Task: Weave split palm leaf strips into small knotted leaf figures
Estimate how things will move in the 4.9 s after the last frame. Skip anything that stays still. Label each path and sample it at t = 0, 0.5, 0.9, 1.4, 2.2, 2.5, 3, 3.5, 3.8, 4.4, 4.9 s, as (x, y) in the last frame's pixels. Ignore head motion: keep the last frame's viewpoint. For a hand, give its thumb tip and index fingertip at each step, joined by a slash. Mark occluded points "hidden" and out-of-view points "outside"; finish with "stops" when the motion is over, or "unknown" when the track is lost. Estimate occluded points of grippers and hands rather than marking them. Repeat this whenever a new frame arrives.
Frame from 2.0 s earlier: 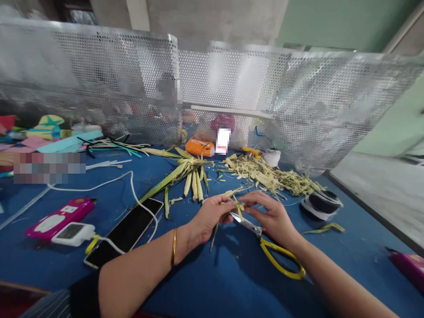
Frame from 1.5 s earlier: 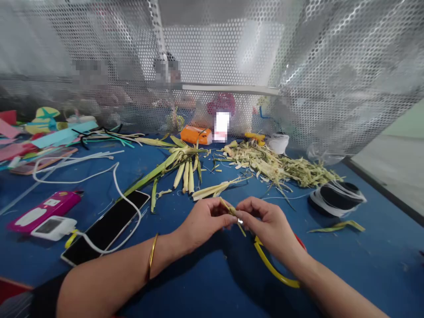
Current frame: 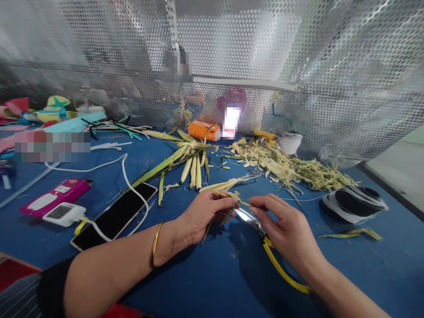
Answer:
scissors with yellow and red handles: (268, 237) (267, 234) (265, 215) (268, 221) (266, 218) (266, 219) (265, 219) (266, 219) (269, 209) (264, 217) (262, 219)
small knotted palm leaf figure: (233, 201) (218, 189) (217, 188) (217, 187) (218, 187) (218, 187) (218, 186) (218, 185) (219, 185) (225, 187) (226, 187)
left hand: (240, 200)/(237, 202) (221, 178)/(224, 183) (219, 177)/(221, 180) (214, 173)/(216, 175) (220, 179)/(222, 182) (220, 178)/(223, 182) (220, 178)/(223, 182) (220, 177)/(223, 181) (221, 177)/(222, 179) (229, 191)/(233, 193) (229, 195)/(236, 199)
right hand: (256, 207)/(252, 210) (290, 248)/(266, 226) (272, 227)/(260, 205) (261, 239)/(258, 208) (259, 233)/(255, 206) (258, 232)/(255, 207) (258, 232)/(256, 207) (258, 233)/(257, 207) (261, 220)/(264, 200) (257, 230)/(257, 202) (257, 231)/(255, 205)

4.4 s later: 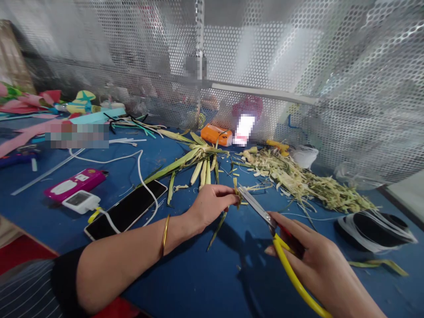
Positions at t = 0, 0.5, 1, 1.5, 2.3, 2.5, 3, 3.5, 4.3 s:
scissors with yellow and red handles: (276, 231) (273, 232) (274, 233) (274, 234) (279, 223) (275, 226) (266, 232) (268, 236) (268, 236)
small knotted palm leaf figure: (237, 194) (238, 194) (239, 194) (240, 194) (240, 193) (238, 189) (241, 189) (251, 192) (242, 199)
left hand: (240, 199)/(245, 201) (241, 203)/(247, 207) (241, 204)/(247, 208) (241, 204)/(248, 206) (243, 197)/(240, 196) (242, 195)/(239, 192) (243, 194)/(239, 189) (255, 190)/(251, 201) (245, 201)/(244, 204)
right hand: (268, 243)/(268, 214) (267, 244)/(265, 217) (266, 246)/(265, 219) (266, 247)/(266, 220) (272, 231)/(279, 214) (271, 236)/(274, 218) (273, 240)/(266, 224) (259, 194)/(250, 186) (248, 198)/(245, 200)

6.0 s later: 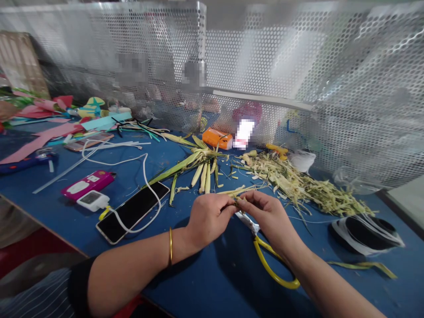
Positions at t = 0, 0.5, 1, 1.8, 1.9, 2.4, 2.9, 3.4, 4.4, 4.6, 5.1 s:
small knotted palm leaf figure: (237, 202) (239, 200) (238, 201) (240, 201) (239, 202) (240, 198) (238, 193) (237, 193) (237, 194) (234, 191) (236, 195)
left hand: (238, 206)/(237, 211) (238, 205)/(234, 203) (237, 204)/(232, 210) (242, 201)/(241, 209) (242, 202)/(240, 208) (246, 205)/(240, 205) (239, 198)/(235, 196) (240, 198)/(237, 198) (240, 199)/(238, 201) (238, 196)/(236, 196) (242, 204)/(238, 201)
right hand: (237, 199)/(238, 205) (242, 195)/(243, 201) (241, 196)/(242, 204) (241, 198)/(243, 202) (241, 198)/(242, 202) (242, 194)/(241, 199) (231, 205)/(229, 200) (229, 205)/(230, 211) (230, 206)/(232, 218) (235, 201)/(233, 209) (243, 196)/(241, 199)

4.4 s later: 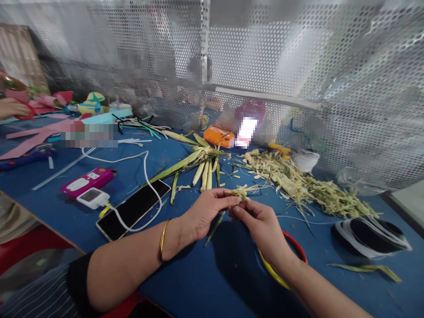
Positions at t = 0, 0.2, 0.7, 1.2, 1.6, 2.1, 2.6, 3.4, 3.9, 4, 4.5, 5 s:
scissors with yellow and red handles: (261, 249) (261, 249) (261, 249) (261, 249) (261, 249) (259, 234) (281, 229) (275, 241) (276, 242) (275, 242) (270, 244) (290, 226)
small knotted palm leaf figure: (240, 193) (237, 191) (238, 195) (238, 196) (237, 196) (234, 193) (228, 187) (230, 187) (233, 191) stops
left hand: (243, 199)/(241, 201) (241, 196)/(239, 196) (244, 204)/(240, 200) (243, 195)/(241, 199) (241, 193)/(238, 199) (236, 187)/(232, 188) (232, 182)/(226, 182) (231, 183)/(226, 182) (233, 188)/(230, 187) (234, 190)/(231, 189) (235, 194)/(233, 194) (235, 187)/(229, 186)
right hand: (233, 206)/(234, 218) (238, 201)/(235, 208) (246, 196)/(244, 198) (246, 197)/(244, 202) (248, 198)/(244, 202) (285, 256)/(262, 226) (277, 250)/(264, 218) (291, 256)/(261, 231) (278, 251)/(255, 232) (272, 247)/(252, 232) (258, 245)/(247, 236) (273, 230)/(274, 216)

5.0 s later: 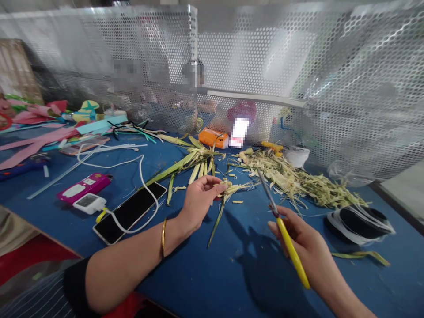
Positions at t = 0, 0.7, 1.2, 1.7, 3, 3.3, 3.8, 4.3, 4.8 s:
scissors with yellow and red handles: (278, 216) (266, 230) (272, 217) (271, 220) (269, 230) (267, 231) (265, 232) (280, 212) (261, 224)
small knotted palm leaf figure: (226, 189) (227, 190) (251, 230) (251, 234) (233, 193) (234, 193) (232, 193) (234, 191) (242, 201)
left hand: (228, 185)/(222, 184) (230, 190)/(225, 185) (254, 230)/(245, 221) (254, 236)/(247, 231) (229, 203)/(232, 198) (230, 204)/(234, 199) (229, 203)/(233, 200) (231, 194)/(228, 182) (241, 204)/(238, 199)
right hand: (265, 224)/(267, 211) (260, 250)/(259, 218) (258, 232)/(259, 211) (254, 232)/(256, 213) (260, 245)/(263, 218) (263, 242)/(261, 218) (263, 240)/(261, 218) (276, 221)/(282, 205) (265, 220)/(263, 214)

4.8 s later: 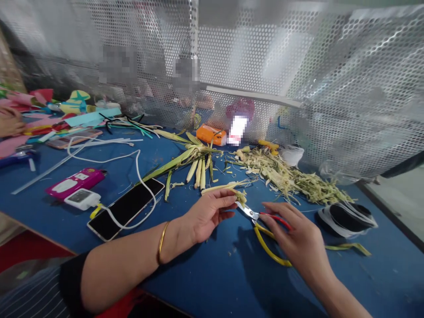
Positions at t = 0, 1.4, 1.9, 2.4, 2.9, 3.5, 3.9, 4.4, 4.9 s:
scissors with yellow and red handles: (258, 219) (275, 227) stops
small knotted palm leaf figure: (240, 197) (240, 206) (240, 203) (239, 203) (236, 202) (234, 197) (239, 195) (241, 194) (242, 198)
left hand: (239, 200)/(236, 195) (246, 207)/(240, 205) (243, 203)/(238, 203) (244, 206)/(239, 201) (242, 204)/(238, 205) (242, 202)/(237, 202) (243, 205)/(237, 210) (244, 204)/(239, 208) (237, 212)/(241, 206)
right hand: (262, 215)/(260, 210) (246, 207)/(244, 204) (248, 206)/(246, 193) (231, 214)/(232, 226) (235, 216)/(240, 229) (234, 214)/(237, 222) (241, 209)/(243, 220) (248, 204)/(249, 215) (241, 209)/(242, 218)

